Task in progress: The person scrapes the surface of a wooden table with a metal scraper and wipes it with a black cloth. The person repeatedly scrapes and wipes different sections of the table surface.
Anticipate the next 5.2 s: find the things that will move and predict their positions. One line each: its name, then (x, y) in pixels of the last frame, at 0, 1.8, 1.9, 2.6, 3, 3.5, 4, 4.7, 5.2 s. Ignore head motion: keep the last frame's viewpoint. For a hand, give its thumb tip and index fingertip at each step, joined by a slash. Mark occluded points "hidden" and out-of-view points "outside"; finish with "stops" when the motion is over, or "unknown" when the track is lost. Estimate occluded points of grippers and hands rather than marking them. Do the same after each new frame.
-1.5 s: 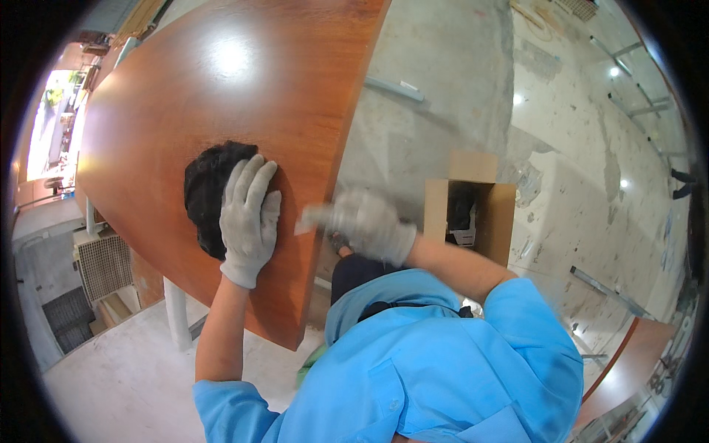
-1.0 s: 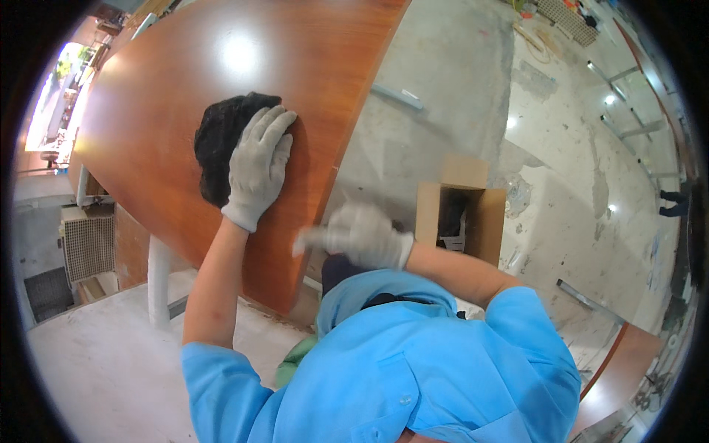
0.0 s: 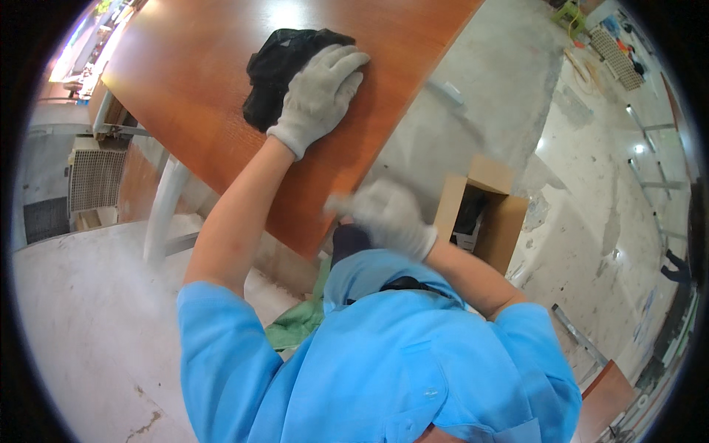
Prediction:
black cloth: (282, 72) (292, 73) (292, 73) (315, 53) (324, 51) outside outside stops
metal scraper: (332, 207) (461, 153) (463, 150) (489, 47) (495, 14) outside outside outside (451, 1)
left hand: (358, 75)/(364, 56) (390, 181)/(398, 145) (392, 196)/(403, 163) (322, 73)/(311, 47) (335, 67)/(319, 45) (383, 6)/outside outside stops
right hand: (339, 242)/(316, 231) (441, 185)/(435, 155) (446, 181)/(442, 151) (430, 111)/(424, 88) (482, 29)/(482, 18) (499, 19)/(494, 4) outside outside (471, 13)/outside

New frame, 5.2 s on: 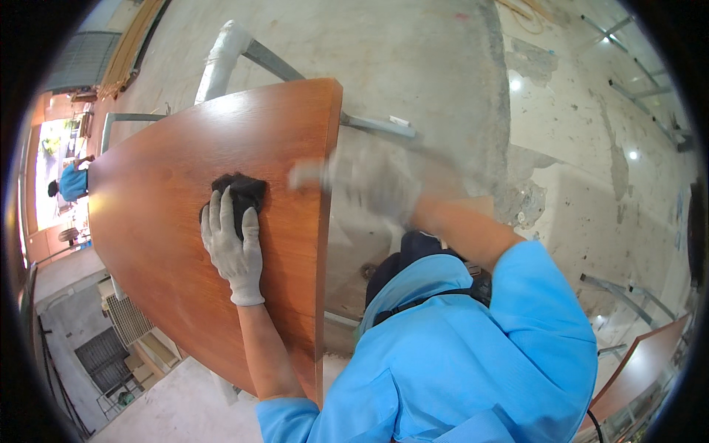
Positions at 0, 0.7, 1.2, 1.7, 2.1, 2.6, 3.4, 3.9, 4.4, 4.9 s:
black cloth: (237, 197) (235, 197) (240, 183) (258, 112) (258, 112) (258, 111) (259, 109) (227, 238) (237, 346) (241, 351)
metal scraper: (299, 182) (297, 246) (344, 67) (340, 104) (334, 96) (330, 100) (319, 162) (316, 226) (314, 295) (317, 336)
left hand: (250, 209)/(226, 190) (248, 211)/(224, 191) (251, 196)/(228, 177) (265, 124)/(244, 106) (263, 125)/(244, 108) unknown
right hand: (332, 170)/(310, 163) (326, 239)/(303, 244) (359, 76)/(346, 63) (346, 106)/(338, 107) (338, 101)/(334, 102) (335, 102)/(335, 101) (324, 166)/(325, 158) (319, 234)/(322, 225) (319, 299)/(320, 297) (320, 341)/(321, 337)

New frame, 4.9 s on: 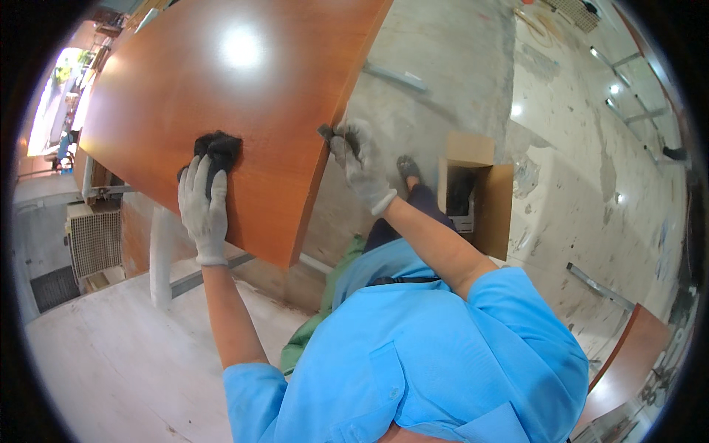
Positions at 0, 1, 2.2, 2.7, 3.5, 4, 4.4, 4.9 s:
black cloth: (215, 155) (214, 152) (253, 199) (302, 48) (317, 38) (228, 88) (227, 110) (198, 124)
metal scraper: (330, 133) (313, 299) (391, 136) (420, 115) (447, 10) (364, 59) (359, 57) outside
left hand: (221, 174)/(205, 157) (221, 169)/(206, 154) (308, 218)/(316, 192) (366, 57)/(377, 43) (363, 61)/(366, 48) (240, 91)/(233, 78) (234, 114)/(226, 98) (233, 117)/(224, 101)
right hand: (330, 142)/(334, 135) (316, 278)/(307, 279) (399, 142)/(397, 141) (419, 115)/(419, 116) (446, 13)/(443, 10) (394, 49)/(365, 35) (394, 59)/(365, 43) (415, 19)/(405, 0)

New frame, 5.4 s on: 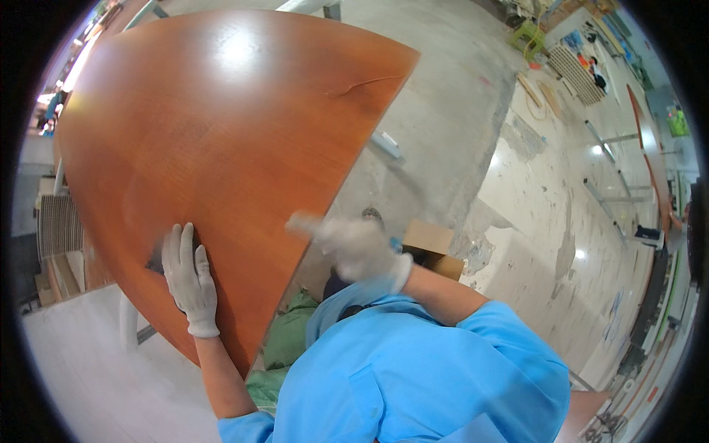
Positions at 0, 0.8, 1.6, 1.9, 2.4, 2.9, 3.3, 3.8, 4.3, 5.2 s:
black cloth: (166, 255) (199, 220) (359, 100) (215, 193) (134, 274) (136, 271) (165, 211) (213, 179) (378, 59) (214, 107)
metal scraper: (298, 226) hidden (458, 105) (385, 102) (325, 198) (375, 139) (407, 104) (436, 75) (455, 80) (363, 128)
left hand: (197, 248)/(188, 226) (245, 218)/(235, 191) (395, 162)/(408, 142) (221, 234)/(216, 211) (161, 287)/(149, 274) (163, 283)/(151, 269) (206, 244)/(195, 222) (256, 219)/(242, 193) (399, 105)/(407, 82) (222, 149)/(217, 130)
right hand: (350, 212)/(337, 188) (366, 196)/(358, 171) (452, 119)/(453, 99) (392, 128)/(373, 102) (351, 218)/(321, 202) (364, 197)/(360, 167) (363, 194)/(355, 172) (412, 116)/(408, 92) (457, 90)/(453, 80) (390, 130)/(372, 107)

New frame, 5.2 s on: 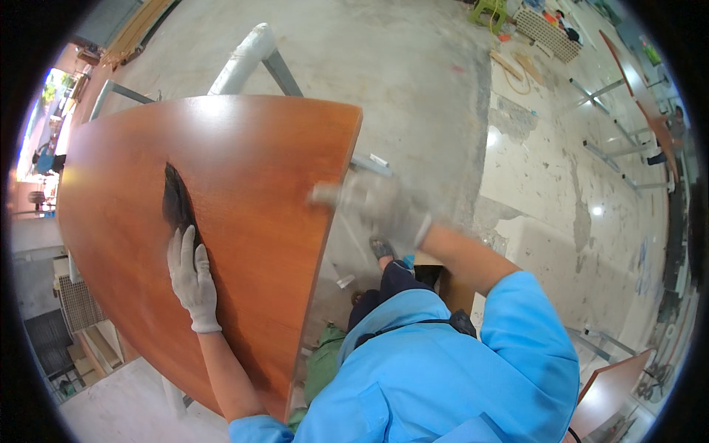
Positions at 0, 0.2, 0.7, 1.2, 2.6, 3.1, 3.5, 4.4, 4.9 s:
black cloth: (178, 208) (178, 214) (161, 341) (166, 360) (298, 420) (295, 408) (304, 414) (340, 396) (349, 390)
metal scraper: (319, 199) (338, 150) (308, 252) (290, 325) (294, 398) (280, 432) (278, 424) stops
left hand: (199, 247)/(189, 228) (200, 255)/(190, 235) (191, 367)/(178, 353) (195, 376)/(180, 365) (308, 428)/(303, 423) (293, 416)/(288, 410) (293, 413)/(289, 408) (335, 399)/(331, 395) (342, 395)/(339, 390)
right hand: (349, 190)/(322, 174) (354, 182)/(324, 162) (329, 283)/(299, 276) (316, 346)/(281, 342) (311, 405)/(287, 404) (284, 431)/(276, 428) (282, 426)/(274, 418) (263, 437)/(272, 440) (262, 425)/(277, 430)

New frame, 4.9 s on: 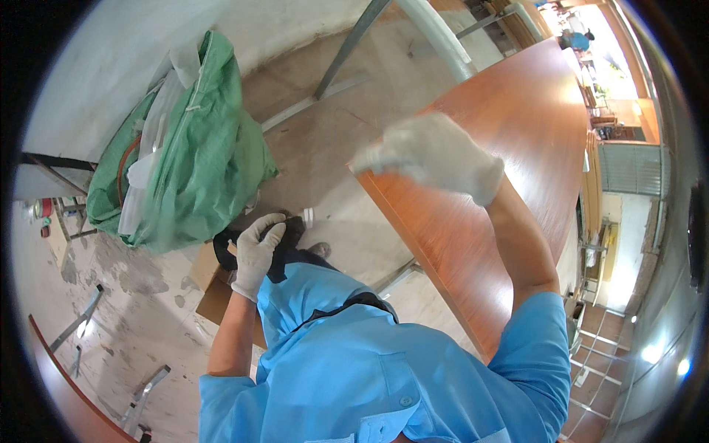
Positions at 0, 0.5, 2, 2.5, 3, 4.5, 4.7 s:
black cloth: (282, 238) (349, 170) (327, 185) (328, 155) (283, 179) (303, 170) (323, 172)
metal scraper: (361, 165) (397, 132) (390, 154) (386, 152) hidden (383, 140) (384, 148)
left hand: (282, 226)/(282, 219) (376, 178)/(357, 149) (338, 160)/(337, 156) (333, 186)/(345, 165) (286, 152)/(285, 148) (323, 167)/(326, 151) (336, 186)/(348, 153)
right hand: (378, 154)/(349, 160) (416, 143)/(404, 124) (413, 165)/(399, 149) (405, 164)/(395, 147) (387, 205)/(367, 192) (407, 145)/(402, 139) (403, 148)/(401, 152)

